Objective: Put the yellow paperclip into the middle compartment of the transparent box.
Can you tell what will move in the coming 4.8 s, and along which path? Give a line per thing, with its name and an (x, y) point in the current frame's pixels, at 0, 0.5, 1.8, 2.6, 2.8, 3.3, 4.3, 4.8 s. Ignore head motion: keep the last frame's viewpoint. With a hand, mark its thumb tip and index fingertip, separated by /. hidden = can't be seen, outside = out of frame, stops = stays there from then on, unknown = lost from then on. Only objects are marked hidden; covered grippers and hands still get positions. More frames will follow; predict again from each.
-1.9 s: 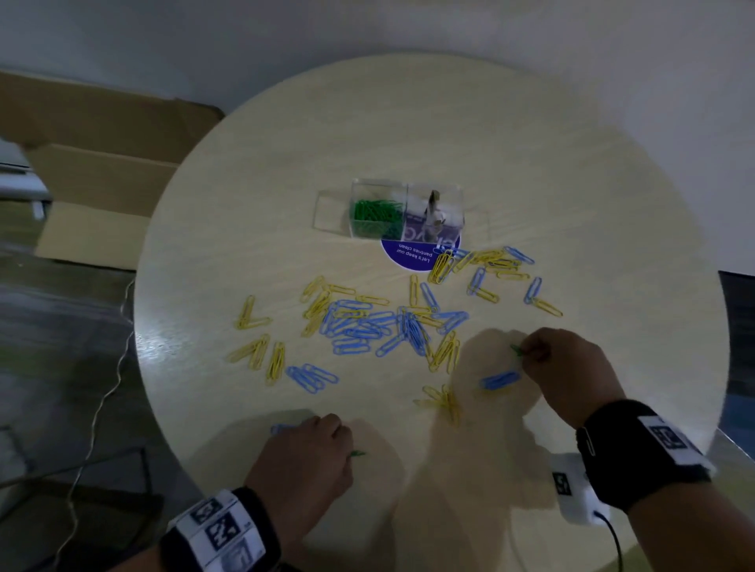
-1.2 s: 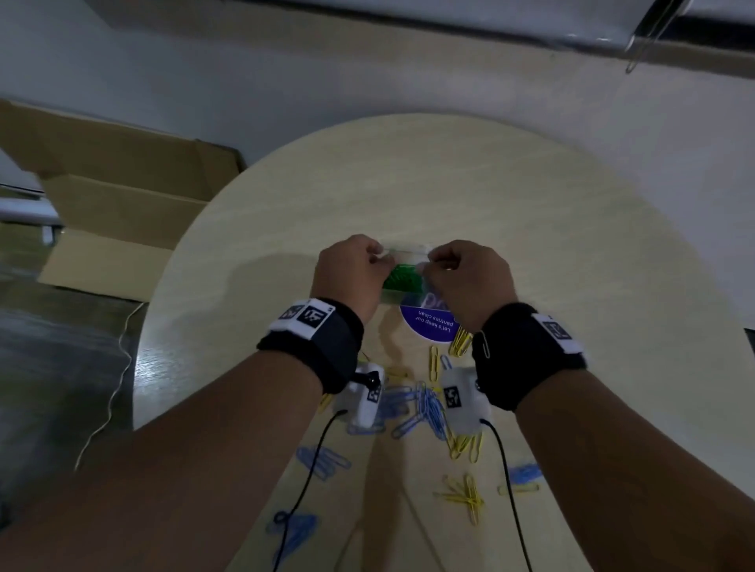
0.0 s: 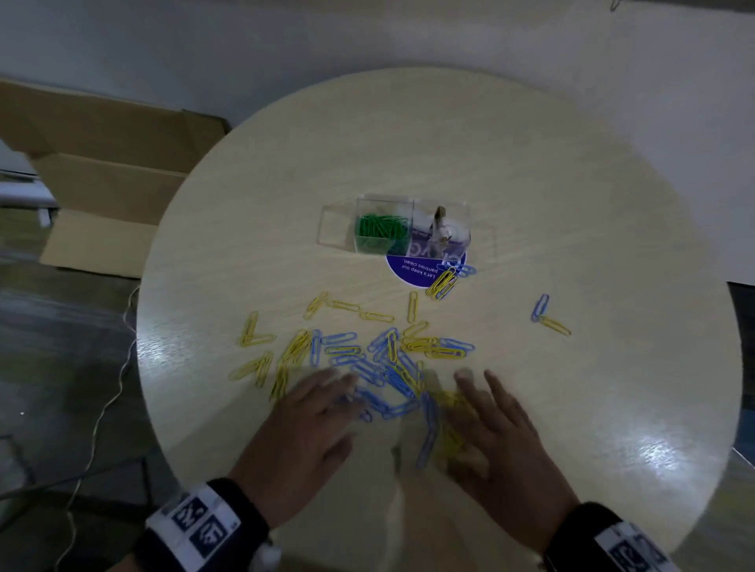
left hand: (355, 440)/(368, 408) (349, 326)/(352, 324) (346, 302)/(346, 299) (370, 313)/(379, 311) (360, 319)/(370, 315) (390, 274)/(390, 268) (292, 300)/(301, 298) (323, 443)/(328, 402)
right hand: (445, 463)/(438, 412) (458, 345)/(448, 317) (449, 292)/(443, 286) (424, 309)/(419, 303) (424, 310)/(419, 307) (441, 312)/(429, 303) (464, 256)/(460, 251) (374, 391)/(387, 336)

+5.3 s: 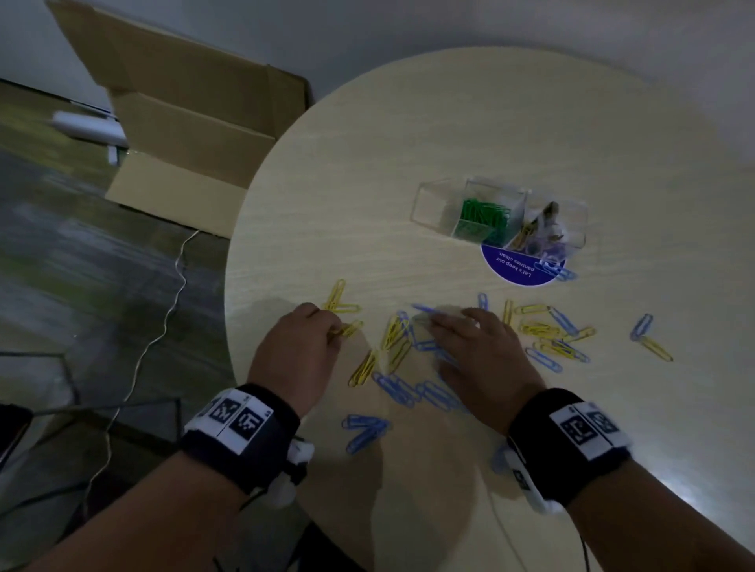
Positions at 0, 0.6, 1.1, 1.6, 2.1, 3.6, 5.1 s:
bunch of yellow paperclips: (347, 329) (376, 325) (360, 322) (344, 320) (329, 317) (550, 188) hidden
left hand: (338, 340)/(340, 329) (372, 336)/(381, 322) (343, 306)/(347, 304) (324, 294)/(328, 295) (335, 327)/(332, 307) (543, 202)/(538, 202) (361, 328)/(361, 314)
right hand: (440, 367)/(432, 332) (451, 319)/(446, 308) (478, 307)/(481, 304) (441, 323)/(439, 323) (433, 327)/(431, 325) (604, 260)/(618, 248) (541, 291)/(538, 278)

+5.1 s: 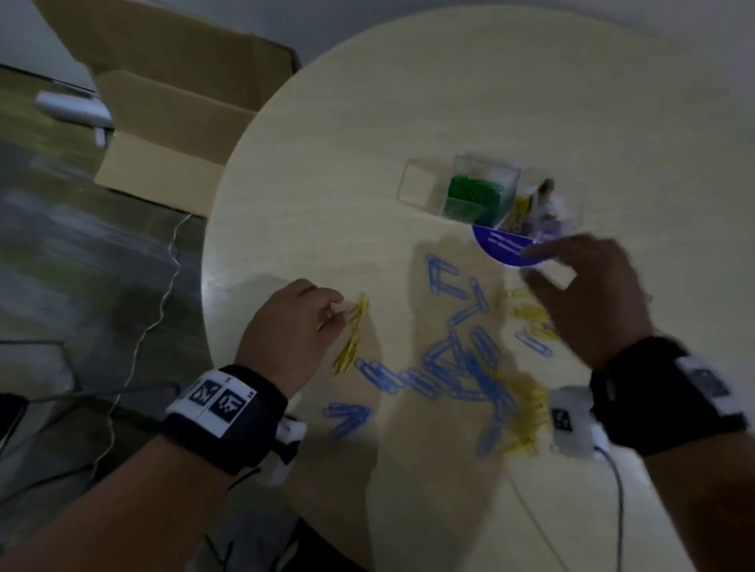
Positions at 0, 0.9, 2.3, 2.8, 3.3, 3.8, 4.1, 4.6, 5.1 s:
bunch of yellow paperclips: hidden hidden hidden (355, 356) (360, 350) (389, 367) (407, 377) (426, 388) hidden
bunch of yellow paperclips: hidden hidden hidden (539, 349) (529, 343) (523, 356) (519, 365) (501, 371) (483, 377)
left hand: (341, 313)/(342, 299) (391, 324)/(391, 319) (384, 281)/(389, 280) (355, 440)/(365, 411) (347, 362)/(350, 356) (422, 368)/(433, 363) (388, 387)/(399, 377) (404, 395)/(424, 388) (388, 409)/(406, 396)
right hand: (529, 272)/(527, 258) (530, 324)/(525, 315) (567, 238)/(566, 234) (425, 514)/(423, 442) (533, 359)/(534, 348) (544, 367)/(542, 359) (515, 380)/(514, 371) (494, 388)/(481, 385) (496, 387)/(485, 380)

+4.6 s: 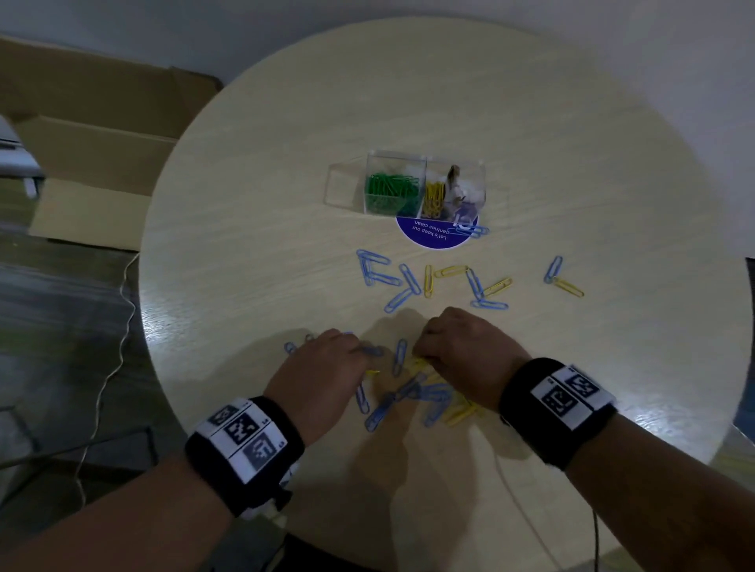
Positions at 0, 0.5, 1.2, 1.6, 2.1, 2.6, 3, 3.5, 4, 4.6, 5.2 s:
bunch of yellow paperclips: (434, 344) (421, 353) (492, 177) hidden hidden hidden hidden hidden hidden hidden hidden
left hand: (354, 384)/(371, 373) (340, 399)/(355, 383) (441, 163)/(432, 156) (381, 186)/(392, 182) (391, 349)/(397, 313) (436, 283)/(421, 280) (429, 270)/(432, 266) (446, 275)/(446, 270) (446, 224)/(444, 225) (403, 159)/(406, 161) (415, 394)/(435, 378)
right hand: (436, 362)/(424, 362) (438, 361)/(426, 356) (493, 196)/(499, 184) (487, 167)/(482, 164) (432, 366)/(447, 319) (566, 293)/(568, 274) (526, 338)/(520, 335) (494, 364)/(481, 354) (516, 287)/(518, 275) (471, 169)/(468, 162) (485, 391)/(465, 362)

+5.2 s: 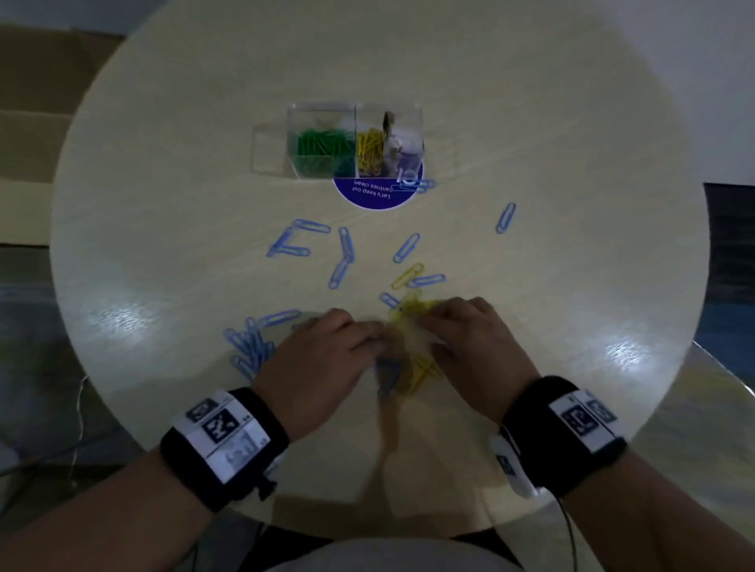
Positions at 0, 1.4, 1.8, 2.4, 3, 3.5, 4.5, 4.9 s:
bunch of yellow paperclips: hidden (414, 372) (413, 369) (413, 371) (445, 178) hidden hidden hidden
yellow paperclip: hidden (349, 300) (346, 302) (333, 301) (366, 116) hidden hidden hidden
left hand: (366, 366)/(386, 347) (335, 323)/(334, 323) (333, 309)/(334, 307) (324, 315)/(330, 307) (362, 124)/(360, 118) (305, 164)/(314, 160) (356, 316)/(374, 305) (374, 317)/(369, 287)
right hand: (439, 354)/(418, 326) (473, 392)/(471, 386) (431, 381)/(415, 353) (423, 382)/(416, 376) (446, 198)/(453, 195) (398, 119)/(402, 119) (454, 319)/(459, 277) (412, 307)/(408, 272)

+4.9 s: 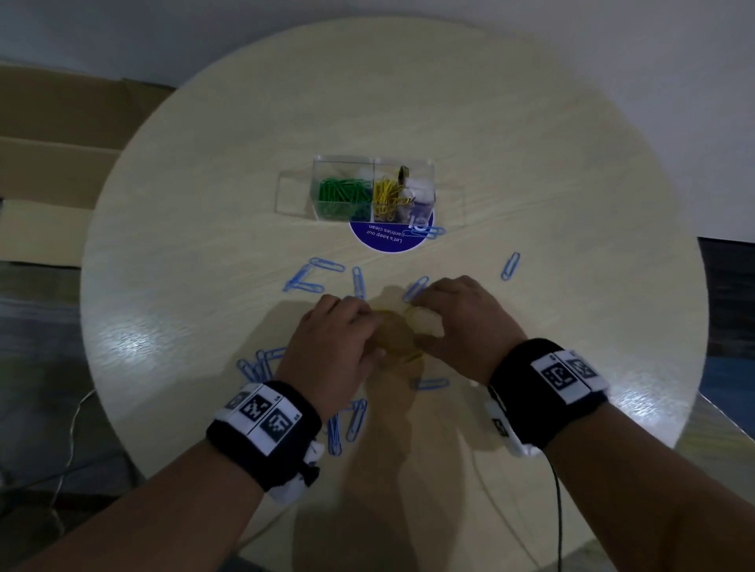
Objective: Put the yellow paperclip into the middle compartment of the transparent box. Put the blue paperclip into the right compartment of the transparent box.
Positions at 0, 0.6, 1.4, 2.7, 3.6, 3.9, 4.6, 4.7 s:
blue paperclip: (511, 265) (511, 265) (511, 265) (473, 282) hidden hidden hidden hidden
bunch of yellow paperclips: hidden (389, 341) (379, 236) hidden hidden hidden hidden hidden
bunch of blue paperclips: hidden hidden hidden (273, 374) (339, 339) (321, 272) (335, 269) (342, 268)
left hand: (382, 355)/(378, 326) (375, 352)/(375, 343) (379, 246)/(380, 243) (291, 411)/(269, 379) (320, 372)/(308, 369) (284, 269)/(282, 270) (342, 279)/(313, 262) (348, 286)/(330, 267)
right hand: (419, 347)/(416, 313) (443, 361)/(435, 355) (452, 338)/(454, 331) (479, 327)/(477, 298) (412, 333)/(411, 332) (427, 277)/(427, 265) (390, 300)/(416, 269) (386, 297)/(395, 279)

